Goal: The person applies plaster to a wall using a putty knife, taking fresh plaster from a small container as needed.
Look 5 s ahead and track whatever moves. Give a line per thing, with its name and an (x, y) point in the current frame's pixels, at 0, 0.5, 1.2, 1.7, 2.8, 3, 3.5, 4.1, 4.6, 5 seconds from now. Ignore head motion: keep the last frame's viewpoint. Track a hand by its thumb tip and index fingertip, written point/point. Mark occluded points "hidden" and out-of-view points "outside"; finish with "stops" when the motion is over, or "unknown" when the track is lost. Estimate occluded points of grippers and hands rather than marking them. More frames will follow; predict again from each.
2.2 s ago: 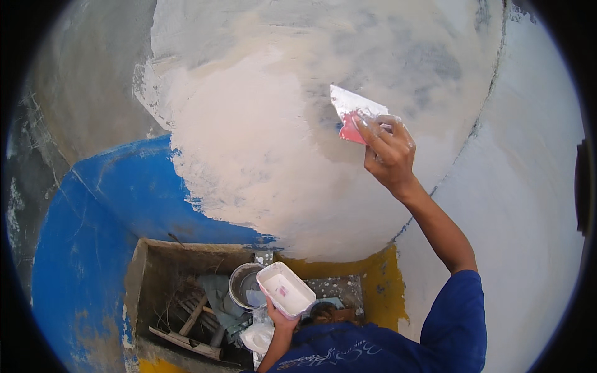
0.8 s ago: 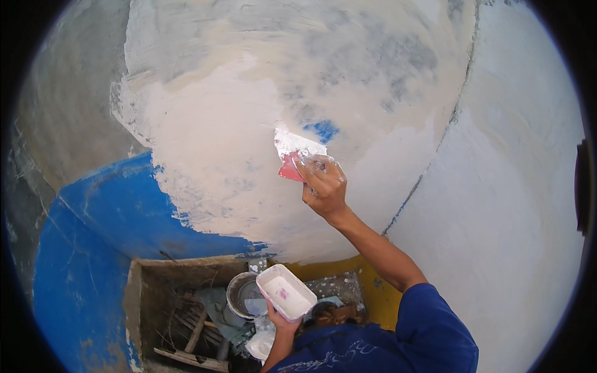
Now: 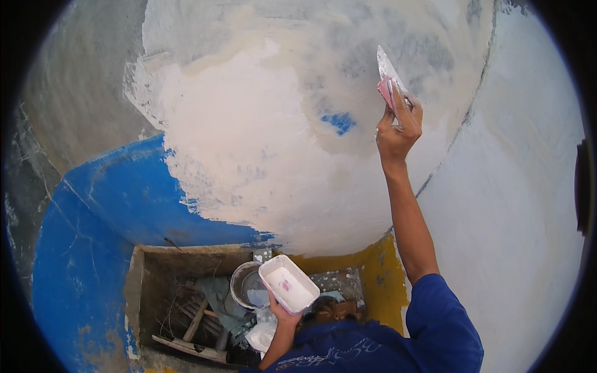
putty knife with red handle: (391, 80) (332, 103) (378, 71) (428, 84) (440, 114) (413, 122) (425, 120) (384, 149) (387, 147) (399, 129)
small rectangular plaster container: (289, 283) (288, 285) (285, 287) (282, 289) (293, 284) (296, 285) (302, 285) (305, 285) stops
right hand: (384, 113)/(384, 86) (330, 136)/(318, 114) (380, 99)/(378, 74) (421, 109)/(427, 88) (429, 137)/(434, 120) (413, 148)/(412, 131) (424, 145)/(425, 128) (398, 162)/(393, 148) (404, 161)/(398, 145) (401, 149)/(398, 133)

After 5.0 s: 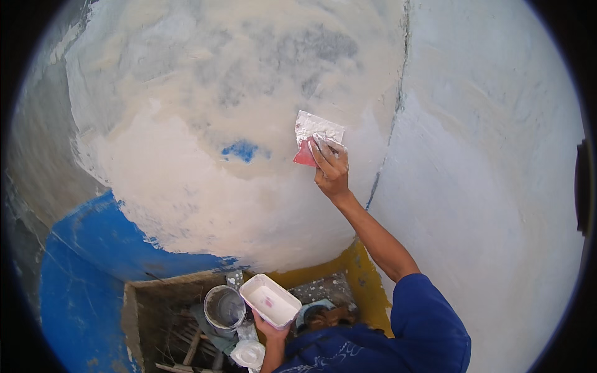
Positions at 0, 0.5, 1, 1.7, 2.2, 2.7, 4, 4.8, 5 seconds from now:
putty knife with red handle: (316, 137) (309, 160) (329, 130) (295, 163) (332, 152) (302, 170) (249, 170) (265, 174) (252, 180)
small rectangular plaster container: (271, 301) (273, 301) (268, 305) (266, 306) (265, 305) (267, 305) (255, 307) (249, 310) (249, 309)
left hand: (253, 308)/(265, 294) (254, 309)/(267, 294) (251, 313)/(263, 298) (248, 314)/(260, 300) (247, 313)/(260, 298) (249, 314)/(262, 300) (239, 315)/(250, 301) (233, 317)/(244, 303) (232, 316)/(242, 302)
right hand: (325, 157)/(314, 142) (327, 174)/(312, 160) (342, 152)/(329, 134) (316, 175)/(299, 160) (346, 168)/(335, 150) (324, 182)/(310, 165) (253, 195)/(240, 175) (267, 199)/(259, 177) (258, 202)/(246, 183)

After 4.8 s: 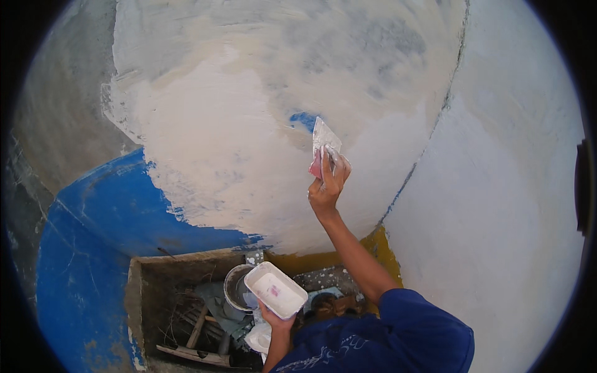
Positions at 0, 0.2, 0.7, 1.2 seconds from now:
putty knife with red handle: (324, 147) (304, 154) (344, 152) (329, 171)
right hand: (320, 173)/(319, 150) (306, 177)/(300, 155) (347, 176)/(344, 155) (343, 189)/(337, 169)

